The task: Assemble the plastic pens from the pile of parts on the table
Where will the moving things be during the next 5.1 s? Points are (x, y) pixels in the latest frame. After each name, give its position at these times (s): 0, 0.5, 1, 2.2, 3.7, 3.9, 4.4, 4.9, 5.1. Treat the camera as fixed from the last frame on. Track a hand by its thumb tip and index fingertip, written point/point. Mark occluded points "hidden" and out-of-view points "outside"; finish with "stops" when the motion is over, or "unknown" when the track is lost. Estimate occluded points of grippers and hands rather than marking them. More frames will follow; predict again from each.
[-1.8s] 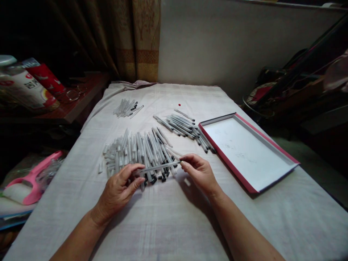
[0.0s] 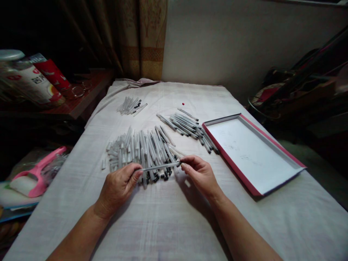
translucent grey pen barrel: hidden hidden hidden hidden (176, 125) (169, 138) (162, 166) stops
left hand: (142, 172)/(141, 171) (137, 167)/(136, 173) (136, 168)/(136, 172) (141, 174)/(141, 170) (128, 162)/(132, 154) (134, 164)/(134, 152) (144, 175)/(146, 170) stops
right hand: (180, 164)/(180, 162) (182, 162)/(179, 162) (181, 163)/(180, 166) (179, 173)/(175, 172) (180, 128)/(180, 130) (186, 140)/(184, 144) (182, 155)/(182, 168) (182, 159)/(178, 161) (181, 161)/(179, 164)

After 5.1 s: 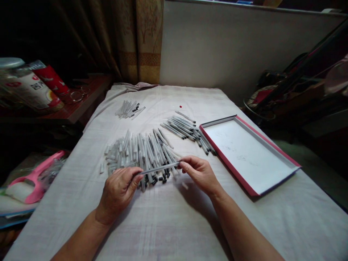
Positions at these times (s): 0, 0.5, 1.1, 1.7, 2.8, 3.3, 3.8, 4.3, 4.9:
translucent grey pen barrel: (159, 168) (158, 169) (158, 170) (158, 169) (148, 161) (163, 173) (174, 150) (171, 155) hidden
left hand: (141, 177)/(141, 173) (142, 177)/(141, 173) (142, 177)/(141, 173) (142, 177)/(141, 173) (131, 170)/(131, 166) (146, 181)/(147, 175) (123, 162)/(124, 161) (130, 164)/(131, 149) (128, 164)/(131, 153)
right hand: (178, 163)/(177, 166) (178, 166)/(176, 163) (179, 166)/(177, 163) (179, 164)/(177, 163) (183, 160)/(181, 161) (168, 170)/(168, 174) (186, 154)/(183, 150) (175, 158)/(170, 155) (192, 140)/(193, 139)

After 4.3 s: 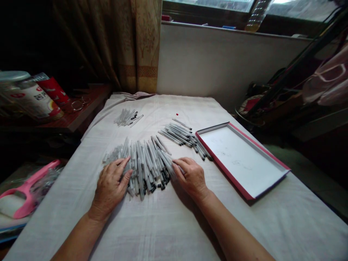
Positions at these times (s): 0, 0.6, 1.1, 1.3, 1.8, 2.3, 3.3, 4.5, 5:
translucent grey pen barrel: hidden hidden (156, 175) (156, 176) (159, 177) (158, 178) (159, 178) (154, 177) (138, 167)
left hand: (130, 171)/(131, 156) (128, 171)/(131, 160) (140, 180)/(144, 171) (140, 181)/(142, 175) (143, 185)/(144, 181) (142, 185)/(144, 183) (142, 186)/(144, 182) (138, 183)/(139, 184) (125, 175)/(124, 171)
right hand: (174, 164)/(169, 161) (190, 146)/(191, 146) (172, 178)/(169, 179) (174, 173)/(172, 178) (177, 175)/(173, 174) (176, 175)/(174, 176) (175, 176)/(173, 175) (173, 176)/(168, 172) (201, 154)/(198, 155)

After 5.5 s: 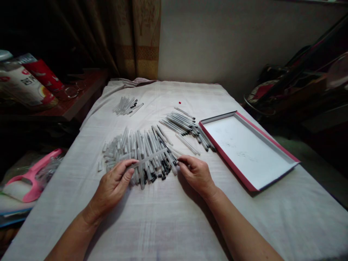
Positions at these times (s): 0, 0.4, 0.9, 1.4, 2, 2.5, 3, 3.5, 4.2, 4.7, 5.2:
translucent grey pen barrel: (149, 157) (165, 171) (182, 148) (177, 153) hidden hidden hidden hidden hidden hidden hidden
translucent grey pen barrel: hidden hidden hidden hidden hidden (160, 148) (153, 167) (156, 169) (156, 168) (156, 168) (149, 163)
left hand: (132, 170)/(137, 163) (145, 180)/(151, 170) (121, 167)/(119, 180) (125, 163)/(127, 156) (121, 161)/(124, 155) (130, 167)/(129, 154) (135, 173)/(135, 168) (136, 175)/(136, 172) (136, 175)/(137, 172) (137, 175)/(138, 173) (129, 170)/(131, 171)
right hand: (180, 163)/(175, 162) (172, 168)/(170, 170) (192, 154)/(189, 155) (189, 154)/(185, 152) (191, 132)/(191, 131) (184, 152)/(181, 153) (176, 165)/(173, 167) (177, 165)/(175, 168) (176, 165)/(174, 164) (175, 166)/(174, 162) (181, 160)/(179, 158)

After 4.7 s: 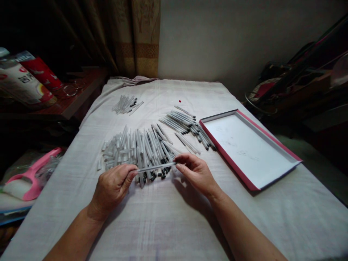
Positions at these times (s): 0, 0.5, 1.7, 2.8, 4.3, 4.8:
translucent grey pen barrel: (156, 167) (148, 162) (138, 152) (176, 151) hidden hidden
left hand: (136, 174)/(137, 171) (128, 169)/(130, 170) (118, 163)/(119, 160) (113, 157)/(117, 161) (122, 160)/(124, 151) (122, 161)/(125, 152)
right hand: (175, 165)/(174, 160) (181, 159)/(179, 156) (178, 158)/(176, 158) (192, 151)/(188, 154) (202, 150)/(200, 149) (195, 148)/(195, 149)

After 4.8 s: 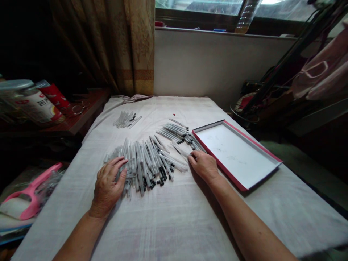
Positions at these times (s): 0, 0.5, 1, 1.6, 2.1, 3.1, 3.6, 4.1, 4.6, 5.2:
translucent grey pen barrel: hidden hidden hidden (154, 167) (156, 175) (157, 177) (157, 180) (158, 180) (155, 176) (155, 178)
left hand: (125, 169)/(128, 161) (125, 170)/(127, 161) (124, 169)/(127, 161) (137, 175)/(136, 162) (141, 183)/(141, 179) (143, 185)/(142, 186) (143, 185)/(141, 190) (142, 186)/(139, 195) (141, 183)/(139, 185) (143, 184)/(141, 184)
right hand: (191, 155)/(190, 156) (167, 166)/(169, 168) (185, 136)/(186, 135) (177, 163)/(178, 171) (173, 167)/(174, 178) (175, 172)/(172, 169) (175, 174)/(171, 171) (175, 172)/(173, 172) (177, 168)/(174, 167) (172, 168)/(174, 181)

